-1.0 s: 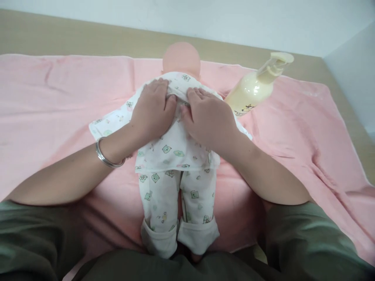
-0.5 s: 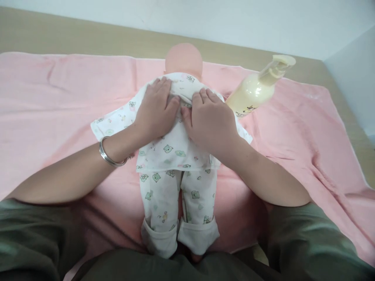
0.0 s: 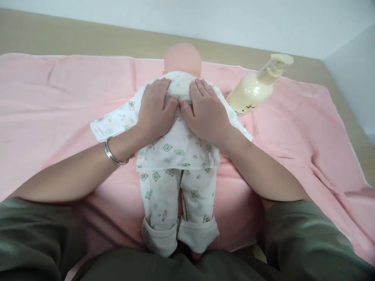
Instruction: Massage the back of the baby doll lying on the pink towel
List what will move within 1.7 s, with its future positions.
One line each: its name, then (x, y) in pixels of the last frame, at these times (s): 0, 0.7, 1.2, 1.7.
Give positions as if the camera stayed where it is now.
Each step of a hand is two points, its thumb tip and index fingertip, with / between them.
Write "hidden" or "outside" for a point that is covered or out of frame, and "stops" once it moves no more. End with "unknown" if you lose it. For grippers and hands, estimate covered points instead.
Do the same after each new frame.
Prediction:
left hand: (176, 96)/(173, 80) (178, 103)/(181, 86) (184, 108)/(187, 88) unknown
right hand: (182, 99)/(190, 79) (184, 103)/(189, 85) (187, 91)/(188, 88) (180, 110)/(179, 89)

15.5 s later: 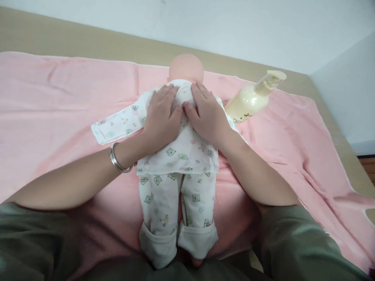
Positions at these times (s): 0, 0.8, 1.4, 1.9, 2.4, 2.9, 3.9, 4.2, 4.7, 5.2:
left hand: (181, 102)/(180, 87) (174, 106)/(179, 88) (180, 109)/(184, 93) (179, 98)/(178, 88) (191, 112)/(188, 95) (182, 97)/(179, 87) (184, 107)/(182, 95) (179, 103)/(174, 87) (180, 102)/(174, 88) (182, 112)/(182, 93)
right hand: (185, 104)/(192, 84) (184, 116)/(193, 97) (186, 104)/(192, 89) (187, 105)/(189, 92) (186, 104)/(189, 86) (186, 106)/(187, 96) (187, 102)/(190, 107) (185, 106)/(190, 110) (184, 102)/(190, 95) (185, 104)/(192, 91)

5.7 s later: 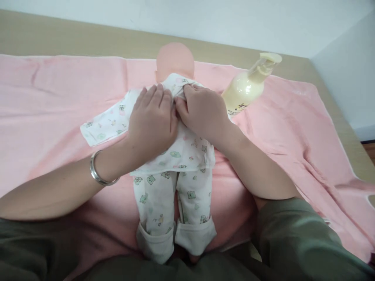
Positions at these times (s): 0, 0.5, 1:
left hand: (179, 108)/(178, 91) (168, 90)/(169, 76) (171, 103)/(175, 86)
right hand: (176, 94)/(178, 96) (175, 111)/(179, 90) (175, 100)/(176, 80)

